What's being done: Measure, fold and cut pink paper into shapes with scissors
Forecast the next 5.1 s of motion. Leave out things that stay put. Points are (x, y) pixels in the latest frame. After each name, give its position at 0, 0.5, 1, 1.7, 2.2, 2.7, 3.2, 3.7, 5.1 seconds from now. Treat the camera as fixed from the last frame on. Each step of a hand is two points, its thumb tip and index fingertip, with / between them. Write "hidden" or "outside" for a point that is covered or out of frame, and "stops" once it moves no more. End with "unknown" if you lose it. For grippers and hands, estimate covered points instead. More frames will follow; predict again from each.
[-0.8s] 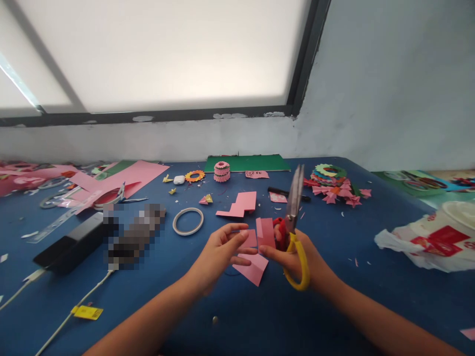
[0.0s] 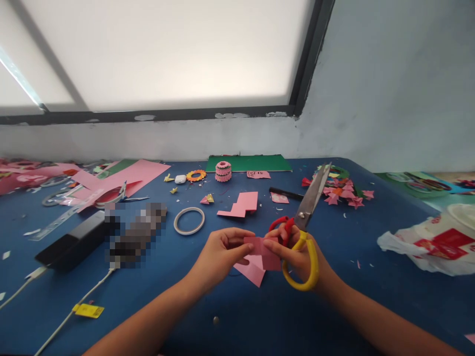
small folded pink paper: (263, 249) (264, 251) (266, 252) (268, 253) (268, 254) (270, 264) (269, 254) (269, 253) (270, 248)
left hand: (259, 244)/(258, 237) (260, 248)/(261, 240) (260, 251)/(262, 244) (261, 249)/(262, 244) (261, 248)/(263, 244) (262, 248)/(264, 259) (260, 244)/(264, 243) (259, 241)/(260, 240) (257, 243)/(255, 238)

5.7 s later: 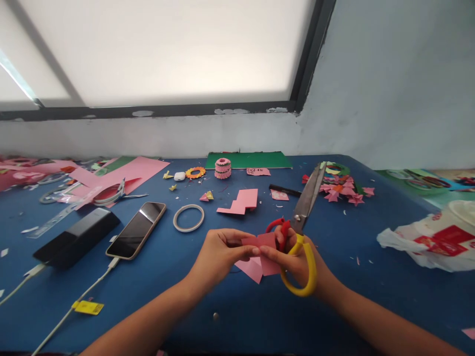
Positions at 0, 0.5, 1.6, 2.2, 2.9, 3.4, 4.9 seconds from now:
scissors with red and yellow handles: (298, 222) (308, 219) (308, 224) (303, 229) (314, 226) (311, 226) (302, 220)
left hand: (262, 249)/(260, 242) (258, 239)/(260, 242) (258, 240)/(262, 238) (263, 246)/(268, 242) (264, 248)/(265, 242) (260, 249)/(264, 240) (260, 245)/(258, 251)
right hand: (262, 247)/(281, 247) (269, 241)/(287, 239) (263, 244)/(288, 245) (259, 252)/(283, 249) (269, 239)/(289, 244) (267, 242)/(288, 247) (269, 249)/(286, 247)

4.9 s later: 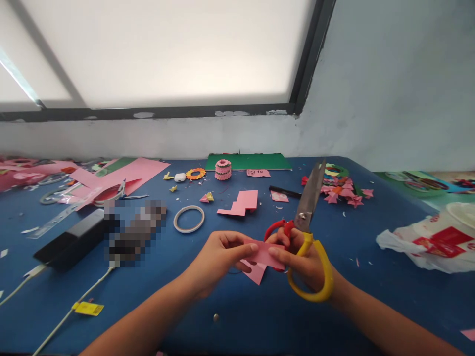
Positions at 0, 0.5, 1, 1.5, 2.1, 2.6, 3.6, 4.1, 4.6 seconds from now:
scissors with red and yellow handles: (302, 222) (304, 224) (301, 229) (311, 229) (308, 228) (307, 226) (313, 230) (307, 224) (304, 221)
small folded pink paper: (266, 253) (259, 254) (264, 260) (257, 245) (256, 244) (257, 244) (259, 247) (258, 243) (258, 247)
left hand: (261, 246)/(259, 252) (264, 248)/(262, 256) (271, 260)/(270, 260) (263, 247)/(255, 249) (262, 245)/(262, 246) (264, 248)/(262, 247) (264, 251)/(261, 249) (265, 248)/(258, 250) (268, 261)/(262, 234)

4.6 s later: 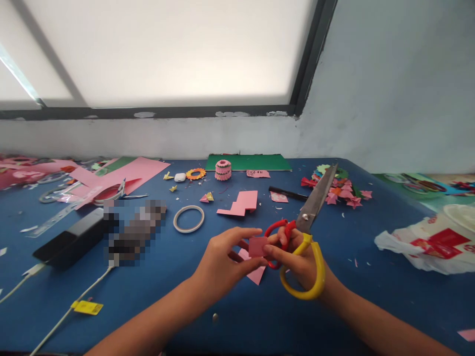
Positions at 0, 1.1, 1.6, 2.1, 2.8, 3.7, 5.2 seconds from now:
small folded pink paper: (258, 247) (262, 243) (260, 246) (259, 250) (260, 249) (262, 247) (266, 236)
left hand: (267, 260)/(262, 234) (262, 251)/(264, 238) (265, 264)/(265, 231) (264, 265)/(267, 242) (264, 263)/(264, 236) (260, 257)/(264, 237) (258, 252)/(260, 239)

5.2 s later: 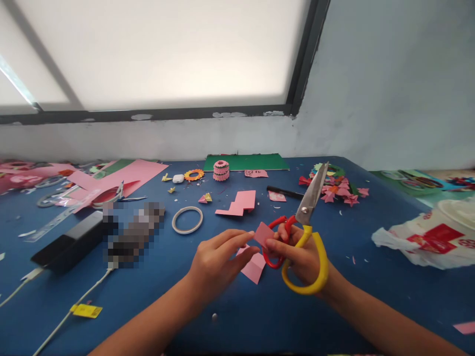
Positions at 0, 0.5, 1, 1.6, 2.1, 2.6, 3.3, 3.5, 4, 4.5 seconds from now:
scissors with red and yellow handles: (303, 216) (302, 217) (303, 218) (288, 246) (287, 239) (288, 239) (288, 239) (288, 240) (293, 239) (278, 226)
small folded pink paper: (263, 235) (262, 238) (262, 239) (245, 240) (235, 235) (237, 237) (236, 236) (236, 237) (238, 235) (240, 236)
left hand: (256, 252)/(257, 239) (253, 250)/(258, 241) (258, 253)/(257, 239) (249, 238)/(253, 242) (239, 237)/(245, 236) (241, 237)/(246, 238) (243, 237)/(246, 240) (242, 238)/(246, 240) (244, 234)/(248, 238) (245, 229)/(250, 234)
right hand: (268, 241)/(284, 242) (267, 244)/(284, 244) (266, 246)/(284, 246) (268, 254)/(284, 252) (280, 251)/(297, 243) (281, 251)/(299, 243) (283, 250)/(300, 245) (283, 248)/(303, 246) (282, 244)/(300, 251) (284, 234)/(285, 227)

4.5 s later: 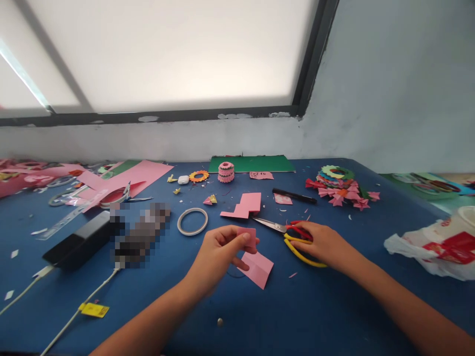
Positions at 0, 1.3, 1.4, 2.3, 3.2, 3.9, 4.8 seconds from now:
scissors with red and yellow handles: (284, 229) (292, 231) (292, 231) (292, 231) (292, 231) (282, 230) (288, 247)
small folded pink paper: (247, 239) (255, 236) (252, 238) (257, 239) (247, 236) (242, 236) (241, 239)
small pink paper square: hidden hidden hidden hidden (279, 222) (265, 239) (265, 239)
left hand: (251, 232)/(256, 237) (259, 239)/(265, 245) (258, 238)/(264, 244) (257, 239)/(261, 248) (255, 235)/(252, 232) (252, 232)/(250, 236) (249, 236)/(251, 244)
right hand: (291, 238)/(291, 230) (265, 235)/(261, 230) (268, 235)/(262, 227) (272, 240)/(267, 235) (281, 225)/(278, 221) (290, 239)/(298, 237) (292, 271)/(297, 264)

